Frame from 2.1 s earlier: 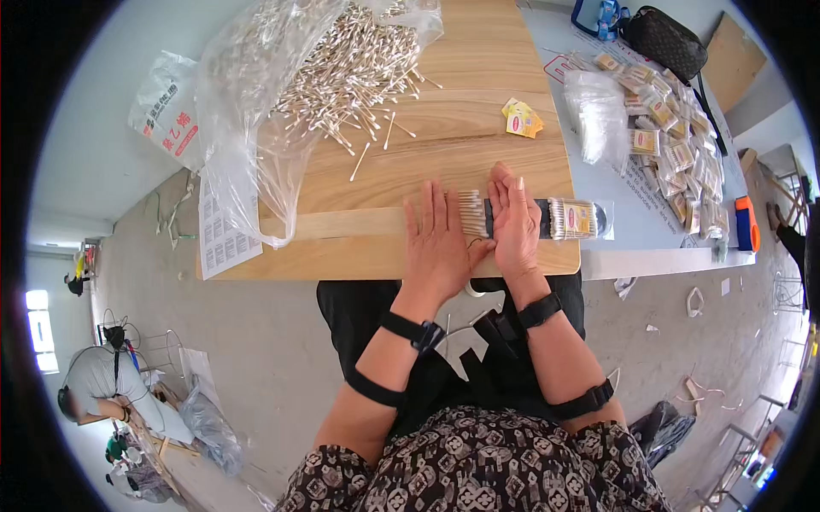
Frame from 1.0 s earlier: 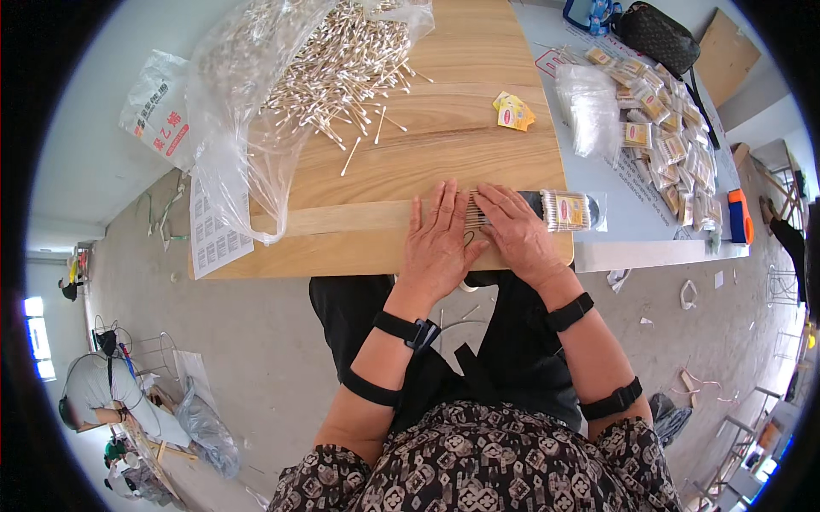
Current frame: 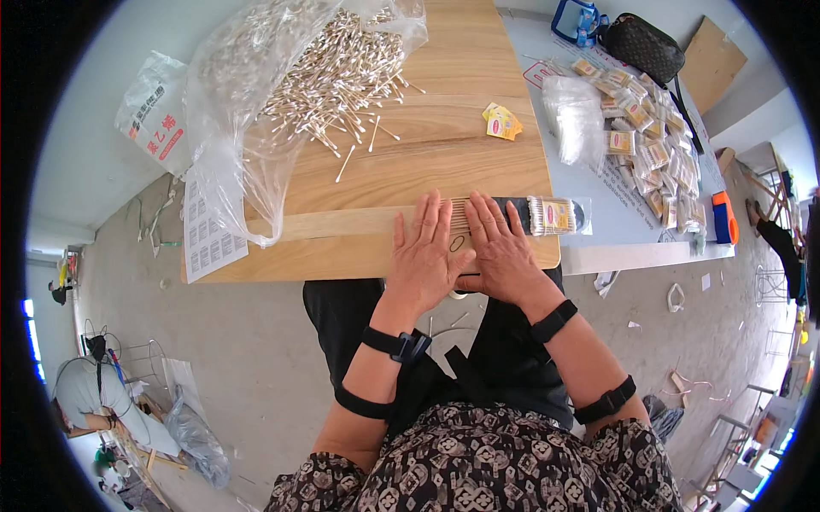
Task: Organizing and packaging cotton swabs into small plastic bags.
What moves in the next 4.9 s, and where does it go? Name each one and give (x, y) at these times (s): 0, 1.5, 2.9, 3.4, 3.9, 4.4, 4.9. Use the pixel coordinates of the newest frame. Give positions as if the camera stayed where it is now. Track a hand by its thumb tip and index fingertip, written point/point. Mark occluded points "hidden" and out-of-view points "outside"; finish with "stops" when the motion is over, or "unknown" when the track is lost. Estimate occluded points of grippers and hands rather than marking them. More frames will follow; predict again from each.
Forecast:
bunch of wooden cotton swabs: (460, 216) (466, 217) (490, 214) (489, 214) (490, 215) (494, 215) (523, 215)
left hand: (473, 251)/(443, 202) (472, 243)/(450, 196) (502, 252)/(483, 204) (499, 253)/(482, 205) unknown
right hand: (454, 271)/(472, 205) (483, 212)/(485, 192) (498, 243)/(499, 201) (498, 235)/(497, 202) (493, 251)/(500, 204) (539, 237)/(560, 193) (538, 237)/(559, 194)

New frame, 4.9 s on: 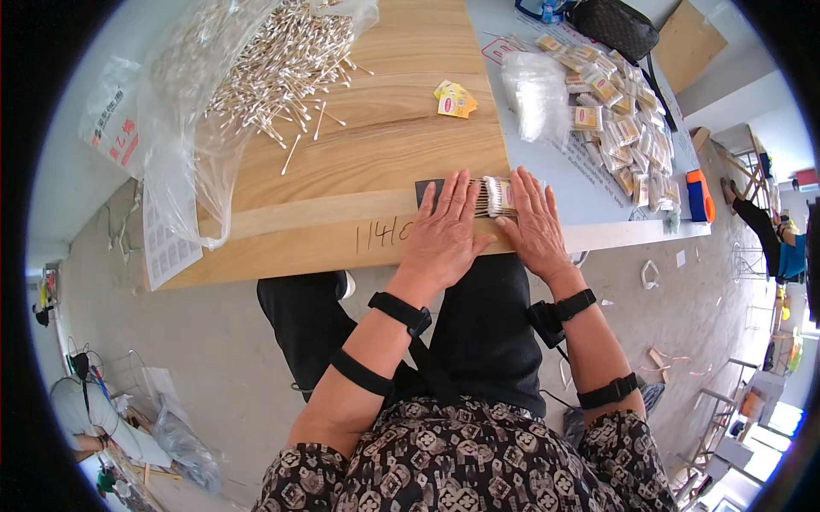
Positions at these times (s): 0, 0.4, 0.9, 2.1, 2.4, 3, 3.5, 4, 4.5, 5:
small clear swab bag with yellow label: (507, 196) (520, 196) (532, 192) (546, 186) (550, 185) (554, 180) (553, 170) (548, 174) stops
bunch of wooden cotton swabs: (479, 197) (471, 196) (483, 195) (489, 197) (493, 197) (493, 196) (497, 196) (500, 200) stops
left hand: (488, 237)/(473, 182) (448, 177)/(428, 150) (460, 167)/(454, 155) (467, 181)/(453, 159) (481, 183)/(464, 160) (488, 192)/(469, 165) (492, 186)/(475, 160) (469, 188)/(467, 181) (461, 174)/(472, 181) (467, 172)/(476, 185)
right hand: (497, 219)/(518, 173) (545, 177)/(534, 173) (518, 175)/(510, 174) (557, 184)/(531, 174) (529, 182)/(522, 172) (509, 219)/(504, 184) stops

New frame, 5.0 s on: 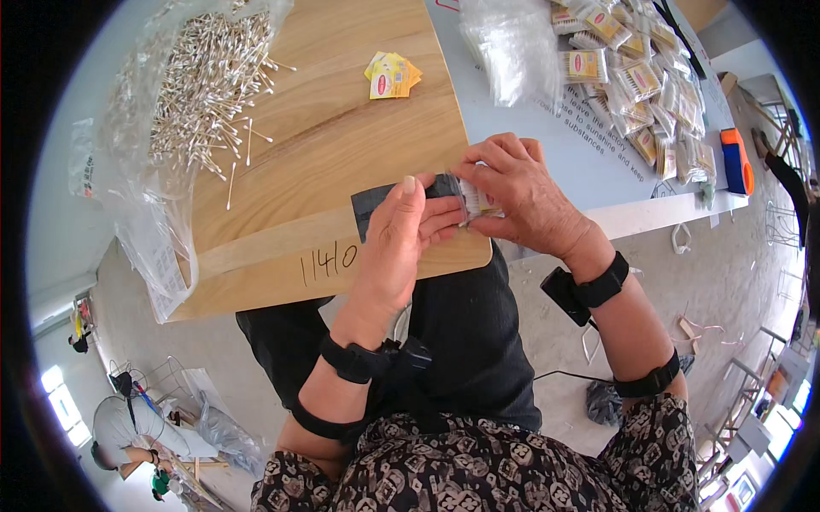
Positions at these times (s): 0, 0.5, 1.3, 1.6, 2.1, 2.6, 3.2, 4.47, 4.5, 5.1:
small clear swab bag with yellow label: (479, 196) (480, 195) (480, 194) (480, 196) (480, 195) (482, 194) (487, 192) (505, 187) (506, 186) (486, 189)
bunch of wooden cotton swabs: (473, 197) (476, 195) (476, 195) (476, 196) (476, 195) (479, 194) (483, 192) (505, 187) (506, 186) (483, 190)
left hand: (405, 176)/(436, 178) (414, 194)/(429, 198) (412, 207)/(430, 201) (413, 214)/(427, 204) (430, 188)/(444, 180) (404, 205)/(420, 187) (445, 216)/(427, 179) (524, 253)/(503, 180) (525, 251)/(503, 179) (449, 223)/(448, 176)
right hand: (482, 219)/(463, 175) (487, 218)/(468, 174) (485, 218)/(469, 172) (484, 220)/(468, 171) (480, 219)/(464, 172) (481, 223)/(465, 173) (480, 209)/(474, 161) (583, 174)/(501, 156) (583, 175)/(500, 156) (508, 151)/(511, 168)

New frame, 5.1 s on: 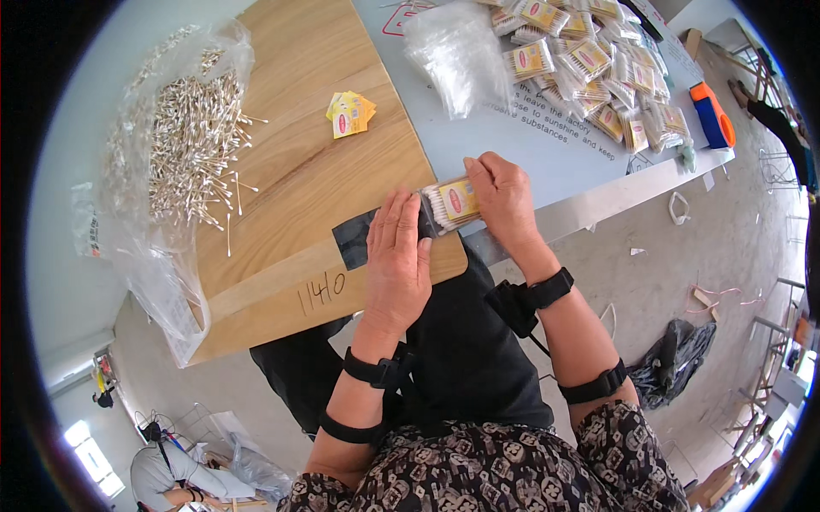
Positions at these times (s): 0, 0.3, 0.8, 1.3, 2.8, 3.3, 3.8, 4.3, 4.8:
small clear swab bag with yellow label: (456, 201) (511, 188) (452, 275) (343, 276) (343, 291) (337, 295) (341, 293) (338, 295) (329, 303)
bunch of wooden cotton swabs: (454, 202) (510, 188) (452, 275) (343, 276) (344, 293) (337, 295) (341, 293) (338, 295) (329, 303)
left hand: (424, 239)/(414, 196) (417, 230)/(413, 189) (421, 282)/(429, 260) (329, 280)/(321, 279) (338, 283)/(329, 289) (320, 299)/(319, 294) (328, 289)/(325, 288) (320, 296)/(317, 292) (315, 303)/(309, 305)
right hand: (468, 161)/(477, 176) (517, 155)/(518, 178) (401, 227)/(403, 249) (364, 288)/(342, 237) (349, 284)/(354, 281) (355, 283)/(358, 281) (350, 284)/(355, 282) (351, 283)/(358, 281) (333, 295)/(328, 293)

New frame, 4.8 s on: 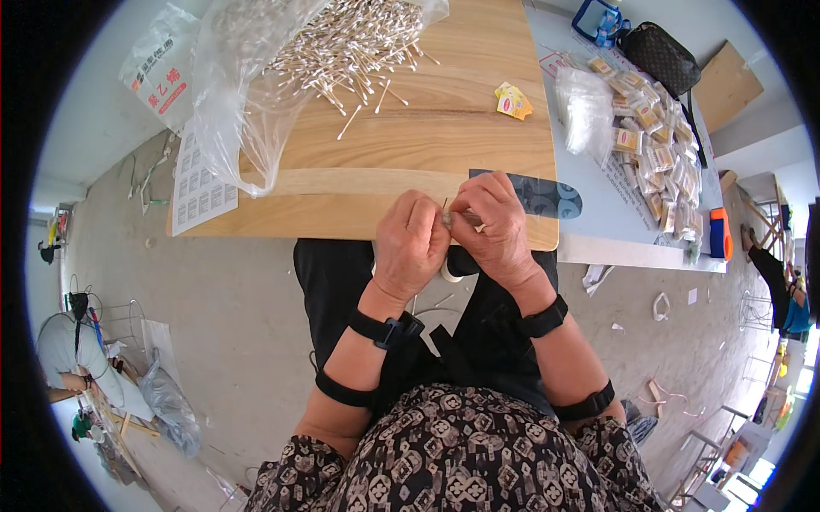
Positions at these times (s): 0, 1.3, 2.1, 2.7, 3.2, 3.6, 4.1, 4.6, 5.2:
left hand: (432, 216)/(435, 213) (452, 216)/(457, 207) (455, 212)/(453, 210) (439, 216)/(442, 208) (428, 216)/(430, 210) (426, 217)/(429, 213) (445, 225)/(446, 207) (455, 233)/(451, 211) (423, 208)/(424, 221)
right hand: (457, 217)/(463, 210) (477, 218)/(485, 216) (467, 220)/(469, 209) (468, 217)/(471, 214) (459, 218)/(462, 206) (467, 217)/(471, 212) (466, 237)/(466, 208) (465, 234)/(463, 215) (476, 237)/(469, 211)

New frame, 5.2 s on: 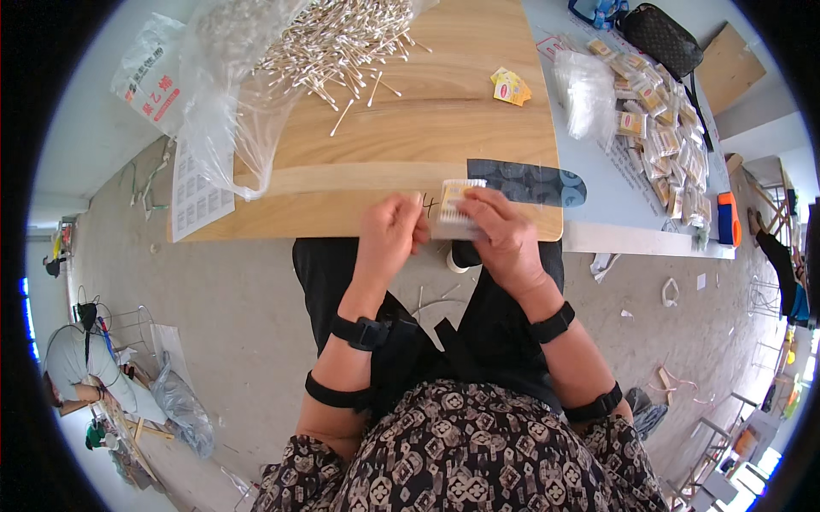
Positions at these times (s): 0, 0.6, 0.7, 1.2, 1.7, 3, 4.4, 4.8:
small clear swab bag with yellow label: (460, 209) (462, 214) (463, 214) (458, 218) (455, 225) (457, 271) (458, 286) (463, 278)
bunch of wooden cotton swabs: (460, 205) (462, 212) (463, 211) (458, 217) (455, 223) (457, 271) (458, 286) (463, 278)
left hand: (421, 201)/(423, 215) (456, 252)/(458, 250) (454, 250)/(457, 249) (455, 248)/(455, 250) (439, 256)/(425, 262) (478, 283)/(471, 257) (490, 304)/(478, 266) (469, 301)/(458, 260)
right hand: (476, 229)/(467, 203) (476, 238)/(474, 235) (480, 239)/(478, 239) (466, 250)/(472, 255) (478, 253)/(485, 260) (450, 277)/(447, 264) stops

